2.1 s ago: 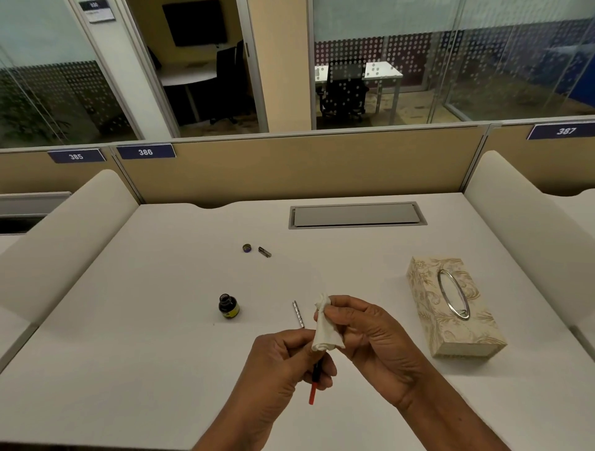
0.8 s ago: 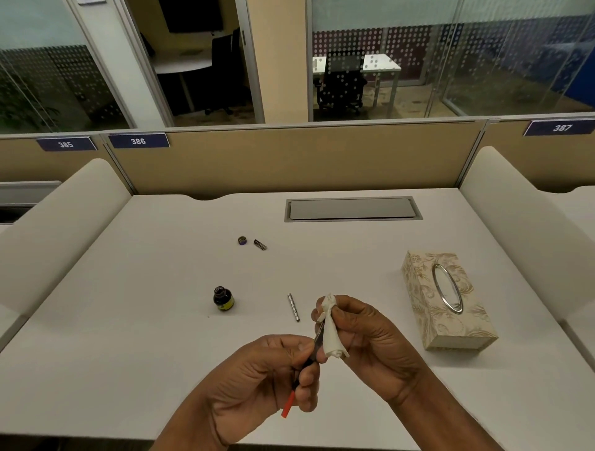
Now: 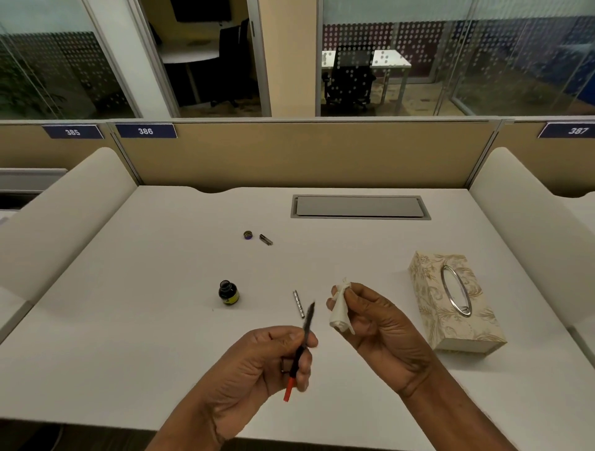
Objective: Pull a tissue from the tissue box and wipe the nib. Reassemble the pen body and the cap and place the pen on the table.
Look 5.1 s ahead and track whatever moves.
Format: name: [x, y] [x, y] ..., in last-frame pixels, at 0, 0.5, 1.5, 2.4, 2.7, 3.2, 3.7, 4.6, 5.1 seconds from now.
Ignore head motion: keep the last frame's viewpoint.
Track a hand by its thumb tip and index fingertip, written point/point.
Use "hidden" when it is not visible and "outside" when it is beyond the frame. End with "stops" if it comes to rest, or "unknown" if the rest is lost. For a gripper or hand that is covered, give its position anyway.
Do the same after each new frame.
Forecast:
white tissue: [341, 312] [279, 345] hidden [252, 348] [254, 342] [258, 341] [276, 337] [283, 338] [281, 336]
black pen nib section with red converter: [300, 351] [255, 306] [233, 311] [244, 308] [252, 305] [256, 303] [276, 286] [284, 276] [282, 273]
silver patterned pen barrel: [298, 304] [298, 304] [298, 304] [298, 304] [298, 304] [302, 296] [315, 314] [341, 305] [349, 306]
left hand: [310, 337]/[321, 349] [248, 299]/[266, 293] [223, 304]/[241, 294] [235, 299]/[249, 298] [248, 299]/[256, 300] [253, 297]/[262, 297] [275, 286]/[280, 278] [286, 281]/[295, 268] [283, 278]/[291, 265]
right hand: [349, 300]/[337, 289] [282, 323]/[280, 322] [244, 338]/[234, 311] [306, 306]/[308, 298] [298, 306]/[306, 306] [305, 306]/[306, 310] [321, 338]/[323, 333] [345, 318]/[345, 314] [356, 320]/[358, 309]

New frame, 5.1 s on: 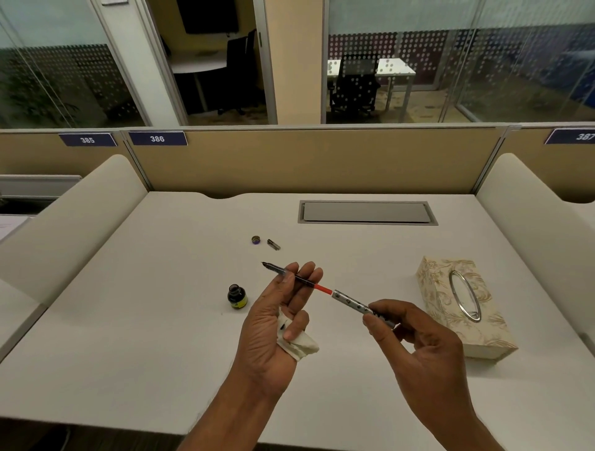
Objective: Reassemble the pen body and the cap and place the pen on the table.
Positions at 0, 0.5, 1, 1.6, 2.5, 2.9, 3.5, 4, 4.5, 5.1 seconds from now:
white tissue: [294, 338] [310, 345] [312, 344] [319, 351] [303, 341] [300, 339] stops
black pen nib section with red converter: [294, 276] [306, 276] [312, 277] [318, 277] [299, 271] [296, 268] stops
silver patterned pen barrel: [361, 308] [359, 306] [363, 305] [360, 303] [334, 296] [328, 290] [326, 290] [327, 288] [325, 289] [328, 282]
left hand: [295, 281]/[303, 268] [315, 286]/[325, 272] [310, 272]/[325, 262] [320, 281]/[336, 270] [303, 276]/[318, 265] [299, 275]/[315, 264] [295, 273]/[310, 262] stops
right hand: [368, 322]/[370, 311] [363, 319]/[365, 308] [363, 316]/[364, 303] [361, 313]/[358, 306] [331, 299]/[334, 299] [327, 292]/[326, 302] [324, 296]/[328, 288] [330, 296]/[332, 286] [329, 296]/[331, 286] [334, 292]/[336, 277]

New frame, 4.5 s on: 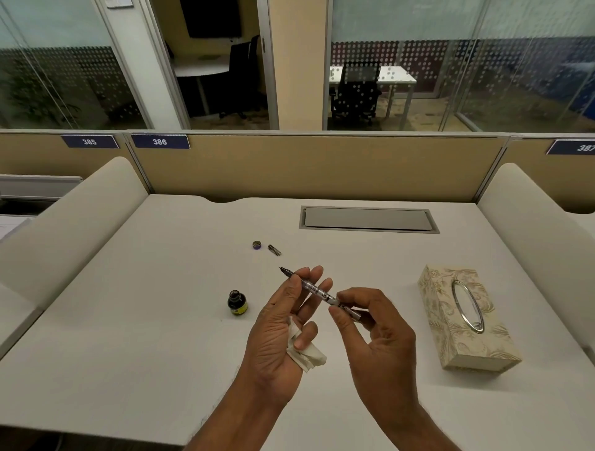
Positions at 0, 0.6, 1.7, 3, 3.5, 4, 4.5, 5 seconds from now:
white tissue: [302, 350] [305, 349] [304, 350] [281, 357] [258, 368] [248, 378] stops
black pen nib section with red converter: [297, 278] [298, 276] [298, 280] [282, 295] [291, 294] [298, 298] stops
silver patterned pen barrel: [333, 301] [335, 294] [336, 296] [299, 314] [296, 310] [303, 313] stops
left hand: [301, 283]/[315, 272] [301, 282]/[315, 271] [305, 286]/[317, 274] [286, 301]/[296, 294] [258, 314]/[265, 311] [248, 322]/[258, 321] [252, 324]/[261, 324] [249, 327]/[259, 326]
right hand: [335, 307]/[337, 297] [340, 303]/[342, 288] [348, 295]/[343, 292] [303, 320]/[303, 327] [297, 318]/[297, 322] [304, 323]/[306, 328] [304, 321]/[309, 318] [298, 322]/[312, 311]

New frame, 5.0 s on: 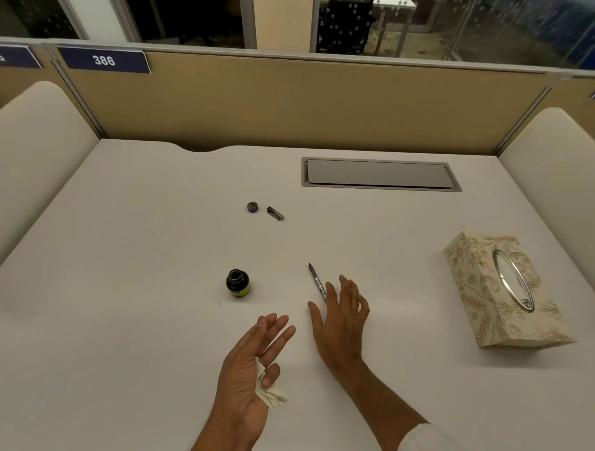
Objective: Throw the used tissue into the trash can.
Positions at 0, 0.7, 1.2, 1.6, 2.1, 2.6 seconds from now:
white tissue: [268, 390] [317, 430] outside outside outside outside
left hand: [266, 325]/[278, 320] [305, 354]/[325, 355] outside outside outside outside
right hand: [316, 304]/[331, 289] [344, 434]/[340, 431] outside outside outside outside

